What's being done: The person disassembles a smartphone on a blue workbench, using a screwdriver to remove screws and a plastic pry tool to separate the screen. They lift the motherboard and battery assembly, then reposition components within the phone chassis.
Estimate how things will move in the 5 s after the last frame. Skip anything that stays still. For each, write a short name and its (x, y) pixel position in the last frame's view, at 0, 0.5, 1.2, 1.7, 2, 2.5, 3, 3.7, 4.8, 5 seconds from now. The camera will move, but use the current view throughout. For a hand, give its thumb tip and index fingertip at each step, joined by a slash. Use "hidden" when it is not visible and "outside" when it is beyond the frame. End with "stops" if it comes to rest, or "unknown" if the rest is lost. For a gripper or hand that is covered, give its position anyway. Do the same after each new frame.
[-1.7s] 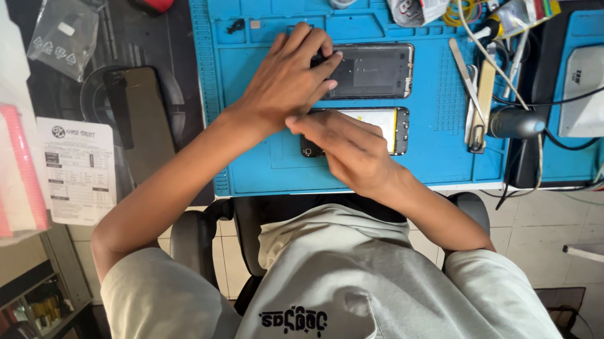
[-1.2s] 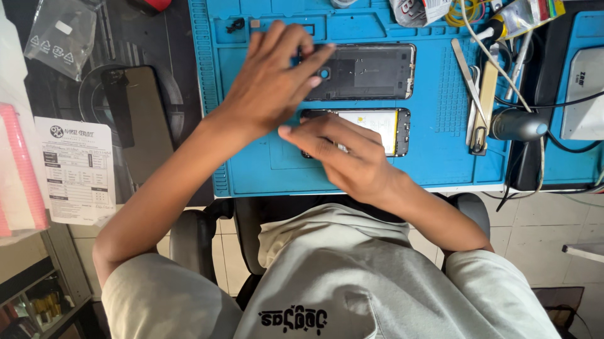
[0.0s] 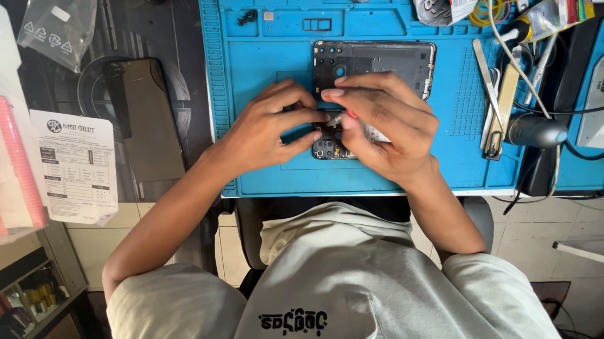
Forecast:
precision screwdriver with red cap: (343, 117) (358, 106) (374, 126) (368, 130) (372, 160) (356, 161) (339, 163) hidden (353, 149) (358, 156)
left hand: (316, 137)/(321, 121) (317, 141)/(321, 123) (317, 129)/(316, 122) (317, 128)/(317, 118) (324, 105)/(322, 99) (374, 71)/(384, 63) (325, 149)/(349, 103) (325, 166)/(337, 121) (326, 168)/(337, 125) (329, 169)/(338, 130)
right hand: (335, 107)/(334, 88) (342, 115)/(353, 76) (367, 123)/(383, 87) (357, 129)/(372, 94) (341, 163)/(357, 149) (341, 185)/(325, 182) (339, 191)/(325, 179) (366, 155)/(356, 140) (349, 152)/(356, 133) (352, 158)/(360, 137)

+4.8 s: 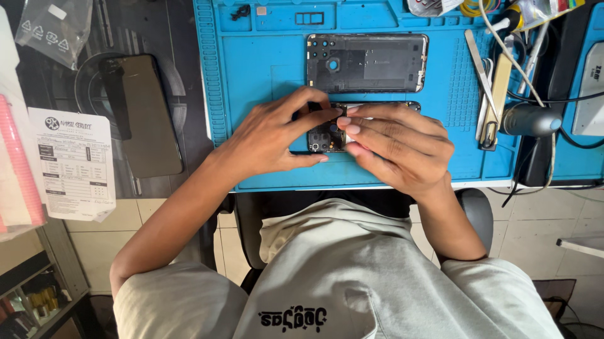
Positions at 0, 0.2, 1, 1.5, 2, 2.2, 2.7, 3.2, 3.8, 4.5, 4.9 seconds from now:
precision screwdriver with red cap: (347, 138) (352, 145) (366, 140) (346, 145) hidden hidden hidden hidden (333, 151) hidden hidden
left hand: (323, 160)/(333, 117) (325, 161)/(334, 122) (324, 151)/(325, 141) (317, 120)/(312, 112) (333, 100)/(329, 95) (354, 70)/(350, 66) (321, 90)/(332, 75) (312, 144)/(315, 99) (313, 156)/(317, 104) (311, 164)/(319, 124) (316, 163)/(320, 137)
right hand: (344, 141)/(349, 121) (346, 147)/(353, 125) (360, 142)/(384, 115) (339, 149)/(354, 123) (315, 164)/(313, 155) (322, 169)/(306, 159) (325, 157)/(320, 147) (320, 173)/(327, 142) (324, 157)/(329, 135) (324, 156)/(328, 136) (330, 141)/(331, 123)

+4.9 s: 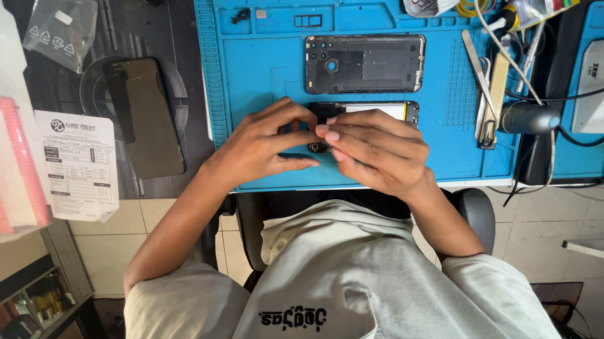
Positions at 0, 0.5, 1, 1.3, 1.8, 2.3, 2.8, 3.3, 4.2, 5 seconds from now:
precision screwdriver with red cap: hidden (340, 145) (354, 140) (334, 145) (309, 172) hidden hidden hidden (327, 145) (342, 136)
left hand: (316, 165)/(319, 139) (317, 164)/(319, 148) (310, 148)/(313, 139) (307, 136)/(306, 128) (307, 132)/(310, 121) (356, 79)/(360, 74) (311, 96)/(325, 81) (291, 116)/(309, 98) (298, 118)/(313, 98) (309, 136)/(316, 116)
right hand: (328, 143)/(328, 125) (334, 150)/(340, 126) (347, 142)/(365, 113) (325, 151)/(333, 127) (305, 176)/(304, 161) (291, 193)/(291, 183) (299, 210)/(316, 194) (325, 145)/(314, 129) (310, 148)/(317, 124) (336, 142)/(348, 111)

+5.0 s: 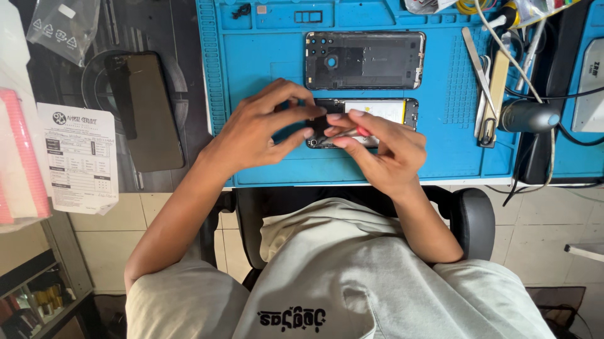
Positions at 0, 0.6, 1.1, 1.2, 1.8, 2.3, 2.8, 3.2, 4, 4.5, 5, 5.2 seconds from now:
precision screwdriver with red cap: (343, 135) (446, 108) (457, 106) (456, 106) (450, 107) (451, 107) (451, 109) (450, 109) (450, 109) (445, 106) (442, 108) (398, 114)
black plastic motherboard cover: (323, 122) (323, 122) (323, 122) (329, 129) (331, 139) (333, 143) (331, 128) (331, 129) (307, 117) (329, 68) (336, 67) (332, 59)
left hand: (311, 134)/(318, 115) (366, 114)/(362, 108) (330, 154)/(347, 111) (316, 159)/(340, 122) (306, 128)/(352, 123) (326, 129)/(351, 131) (302, 133)/(341, 102) (310, 127)/(346, 112) (297, 117)/(299, 103) (335, 75)/(313, 58) (349, 85)/(341, 29) (328, 99)/(317, 53)
right hand: (338, 140)/(351, 109) (454, 104)/(503, 79) (473, 98)/(516, 80) (470, 98)/(515, 80) (464, 98)/(507, 81) (463, 97)/(504, 80) (463, 97)/(503, 80) (463, 97)/(503, 80) (462, 97)/(502, 80) (457, 95)/(496, 78) (436, 93)/(451, 78) (380, 117)/(378, 110)

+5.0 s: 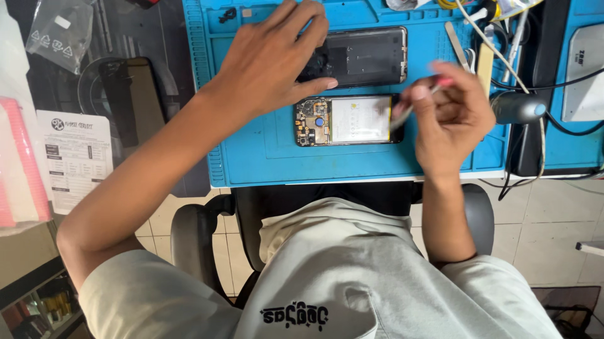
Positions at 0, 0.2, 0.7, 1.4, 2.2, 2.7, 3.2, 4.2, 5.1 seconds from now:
precision screwdriver with red cap: (420, 100) (377, 108) (358, 98) (334, 86) (340, 92) hidden hidden (398, 128) (395, 128)
left hand: (330, 83)/(316, 28) (310, 96)/(295, 53) (315, 157)/(309, 88) (316, 153)/(307, 88) (315, 133)/(311, 97) (313, 108)/(314, 105) (311, 105)/(317, 105) (298, 110)/(315, 105) (315, 112)/(308, 103)
right hand: (413, 85)/(425, 69) (361, 112)/(358, 105) (338, 112)/(330, 104) (344, 107)/(336, 107) (332, 118)/(330, 92) (343, 128)/(345, 109) (362, 140)/(368, 115) (371, 144)/(377, 118) (373, 144)/(376, 117)

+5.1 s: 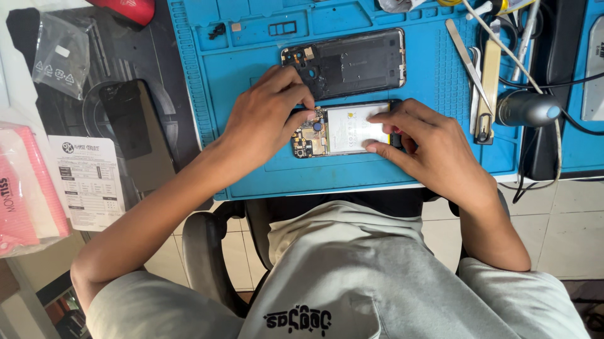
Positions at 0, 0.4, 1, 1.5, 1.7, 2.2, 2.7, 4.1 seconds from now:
precision screwdriver with red cap: (394, 130) (396, 128) (396, 129) (398, 128) (398, 130) (439, 115) (439, 118) (424, 83)
blue fingerprint sensor with flex cable: (317, 126) (290, 92) (311, 66) (313, 64) (311, 63) stops
left hand: (311, 117)/(302, 108) (286, 90)/(275, 82) (292, 89)/(287, 84) (311, 83)/(306, 57) (312, 83)/(308, 60) (316, 65)/(312, 52) (340, 138)/(345, 85) (367, 156)/(380, 95)
right hand: (371, 148)/(373, 120) (369, 147)/(374, 119) (370, 147)/(373, 119) (371, 147)/(374, 118) (371, 148)/(373, 121) (406, 127)/(411, 99) (408, 125)/(409, 98) (398, 98)/(395, 67)

